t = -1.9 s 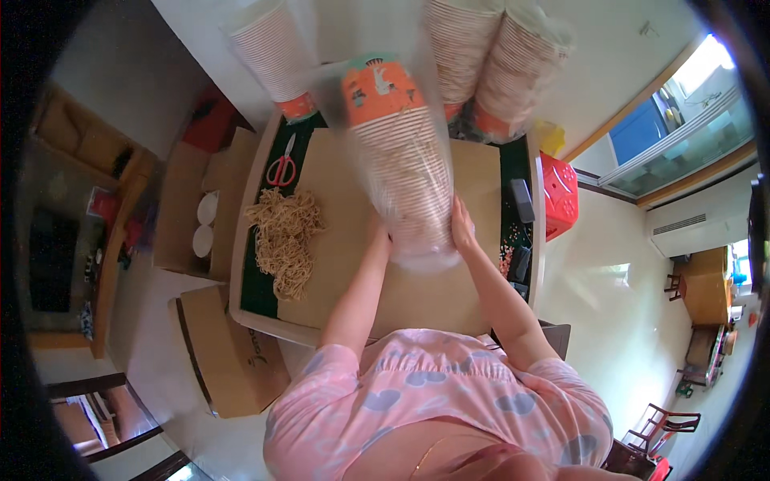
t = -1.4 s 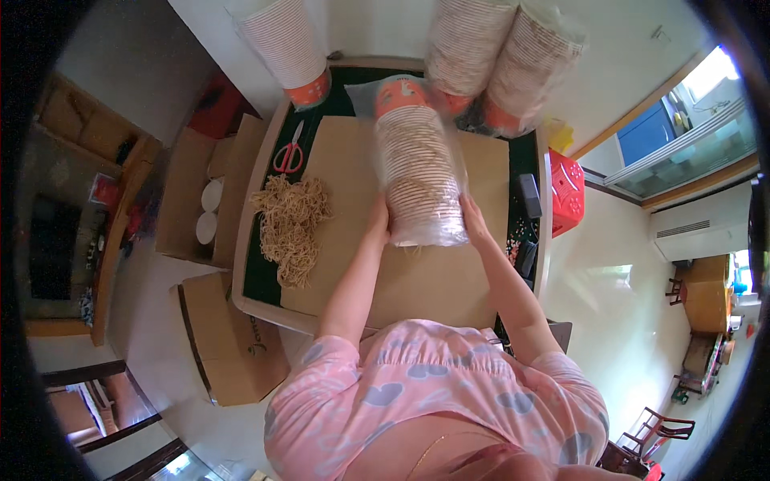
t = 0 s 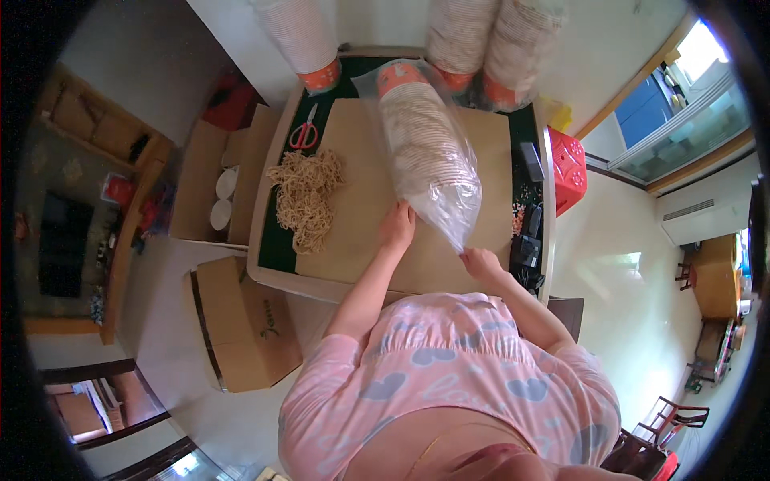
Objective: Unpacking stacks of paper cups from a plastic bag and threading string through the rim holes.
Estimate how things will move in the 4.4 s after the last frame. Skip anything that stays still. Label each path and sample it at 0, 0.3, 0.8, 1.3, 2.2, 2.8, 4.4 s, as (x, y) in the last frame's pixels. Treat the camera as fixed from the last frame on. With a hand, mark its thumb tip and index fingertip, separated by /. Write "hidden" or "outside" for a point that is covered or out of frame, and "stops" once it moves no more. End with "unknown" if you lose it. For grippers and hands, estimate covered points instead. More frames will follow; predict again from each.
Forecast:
bagged stack of paper cups with string handles: (426, 144) (428, 141) (419, 142) (430, 141) (423, 229) (474, 305) (465, 269)
left hand: (415, 209)/(404, 207) (410, 207)/(404, 209) (384, 302)/(379, 301) (413, 230)/(417, 229) (245, 10)/outside (335, 189)/(286, 10) outside/(549, 20)
right hand: (462, 255)/(466, 259) (466, 254)/(468, 254) (501, 297)/(505, 297) (486, 223)/(473, 221) (565, 63)/(542, 40) unknown

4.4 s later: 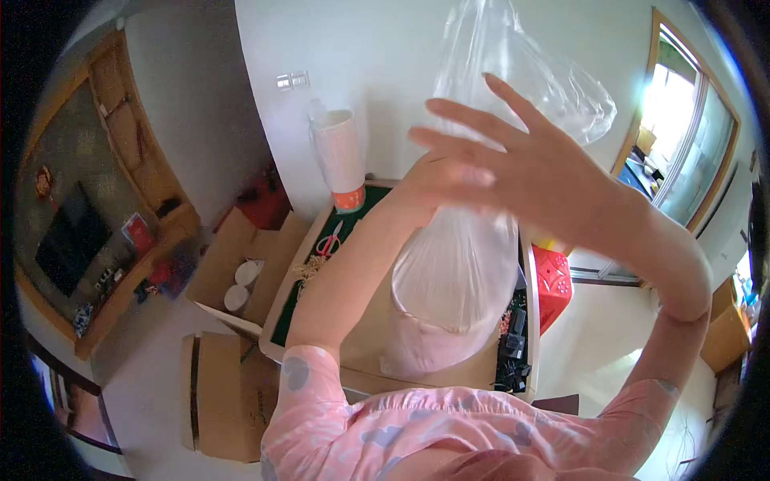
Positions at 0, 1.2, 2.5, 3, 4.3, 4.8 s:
bagged stack of paper cups with string handles: (445, 295) (435, 320) (439, 311) (434, 309) stops
left hand: (469, 150)/(481, 162) (486, 243)/(487, 218) (459, 233)/(499, 217) (431, 235)/(417, 246) (437, 267)/(438, 256) (443, 250)/(443, 242)
right hand: (497, 184)/(437, 162) (534, 249)/(527, 242) (532, 164)/(512, 155) (463, 242)/(447, 228) (454, 251)/(452, 255) (460, 247)/(444, 230)

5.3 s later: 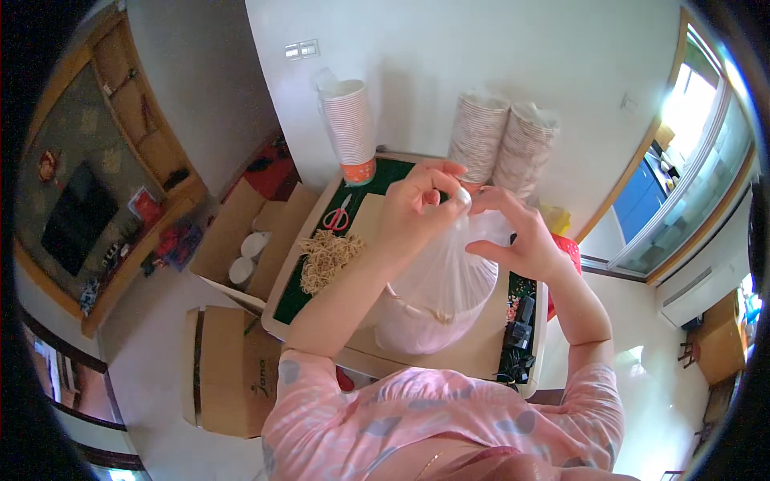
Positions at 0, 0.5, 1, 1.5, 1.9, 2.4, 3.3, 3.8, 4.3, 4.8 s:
bagged stack of paper cups with string handles: (436, 295) (438, 290) (435, 248) (423, 144) (431, 139) (423, 137) stops
stack of orange paper cups: (350, 130) (350, 130) (350, 130) (350, 130) (350, 130) (350, 130) (366, 126) (374, 157) (419, 310) (427, 308)
clear plastic bag: (346, 120) (346, 120) (346, 120) (346, 120) (346, 120) (346, 120) (370, 104) (372, 126) (455, 247) (463, 264)
left hand: (456, 208)/(457, 202) (475, 180)/(470, 174) (363, 167)/(358, 141) (343, 315)/(343, 312) (351, 305)/(352, 304) (359, 307)/(360, 305) (353, 301)/(355, 300) (323, 264)/(321, 259) (427, 266)/(424, 264) (442, 281)/(433, 286)
right hand: (472, 247)/(476, 212) (465, 262)/(460, 206) (454, 159)/(454, 153) (462, 68)/(457, 66) (457, 70)/(461, 70) (442, 62)/(454, 47) (372, 40)/(370, 42) (361, 37)/(372, 43) (423, 214)/(413, 191) (548, 127)/(534, 132)

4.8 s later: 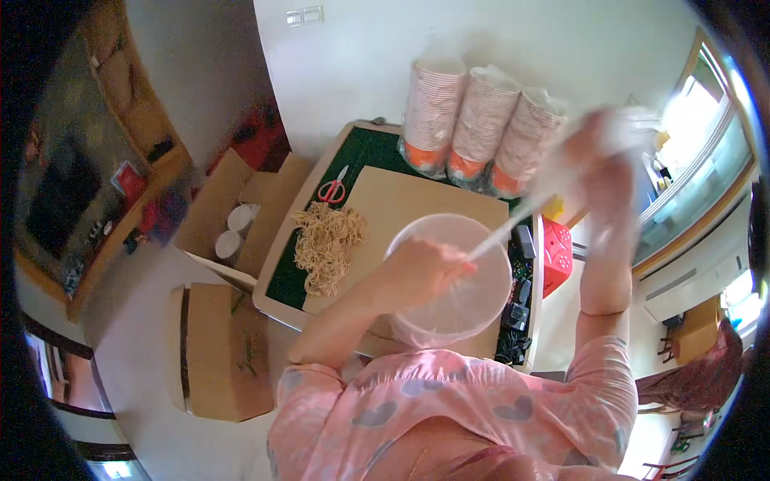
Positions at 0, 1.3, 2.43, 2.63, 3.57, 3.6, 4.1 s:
stack of orange paper cups: (445, 289) (450, 299) (463, 280) (472, 258) (369, 165) (373, 165) (390, 143)
clear plastic bag: (487, 247) (455, 285) (452, 292) (462, 266) (331, 107) (336, 105) (440, 68)
left hand: (477, 264)/(462, 268) (397, 305)/(406, 303) (392, 318)/(398, 318) (397, 313)/(405, 315) (382, 100)/(372, 96) (394, 99)/(385, 95) (436, 46)/(431, 46)
right hand: (596, 127)/(584, 129) (493, 296)/(487, 287) (486, 317)/(485, 296) (517, 254)/(526, 239) (399, 208)/(395, 211) (404, 210)/(400, 212) (416, 163)/(446, 136)

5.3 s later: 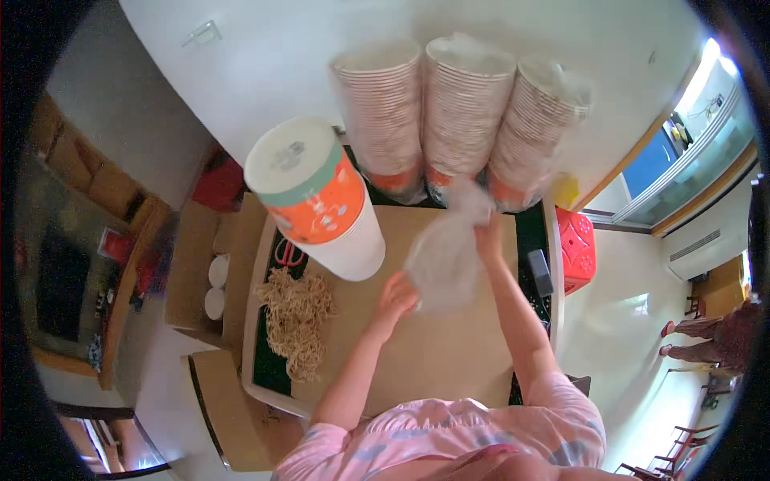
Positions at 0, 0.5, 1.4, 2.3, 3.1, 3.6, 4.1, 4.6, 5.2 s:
clear plastic bag: (448, 250) (423, 239) (450, 203) (477, 195) (452, 197) (454, 200) (453, 196) (463, 200) (474, 191)
left hand: (420, 294)/(412, 276) (423, 289)/(416, 267) (459, 259)/(460, 246) (466, 250)/(468, 239) (390, 320)/(391, 316) (394, 325)/(395, 322) (401, 324)/(401, 320) (455, 239)/(459, 219) (465, 216)/(470, 206)
right hand: (475, 229)/(483, 218) (455, 201)/(460, 197) (458, 199)/(467, 180) (476, 215)/(479, 199) (465, 200)/(480, 183) (467, 191)/(478, 173) (464, 209)/(471, 204) (482, 190)/(487, 181) (478, 222)/(483, 209)

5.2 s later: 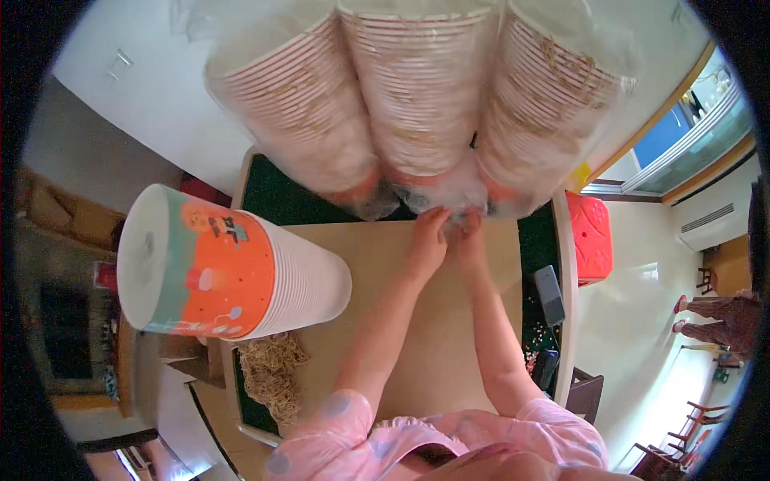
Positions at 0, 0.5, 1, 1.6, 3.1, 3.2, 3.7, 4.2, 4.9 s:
stack of orange paper cups: (238, 271) (238, 271) (257, 326) outside stops
orange paper cup: hidden hidden (220, 323) outside (366, 454) (348, 449) (347, 449) (354, 446) (354, 446)
orange paper cup: hidden hidden (236, 275) hidden (404, 454) (409, 453) (426, 449) (444, 444) (444, 444)
orange paper cup: hidden hidden (183, 220) hidden (455, 468) (470, 450) (459, 437) (410, 369) (399, 366)
left hand: (438, 227)/(445, 213) (245, 334)/(235, 319) (160, 294)/(157, 259) unknown
right hand: (458, 227)/(462, 210) (377, 288)/(373, 252) (286, 284)/(254, 222) unknown

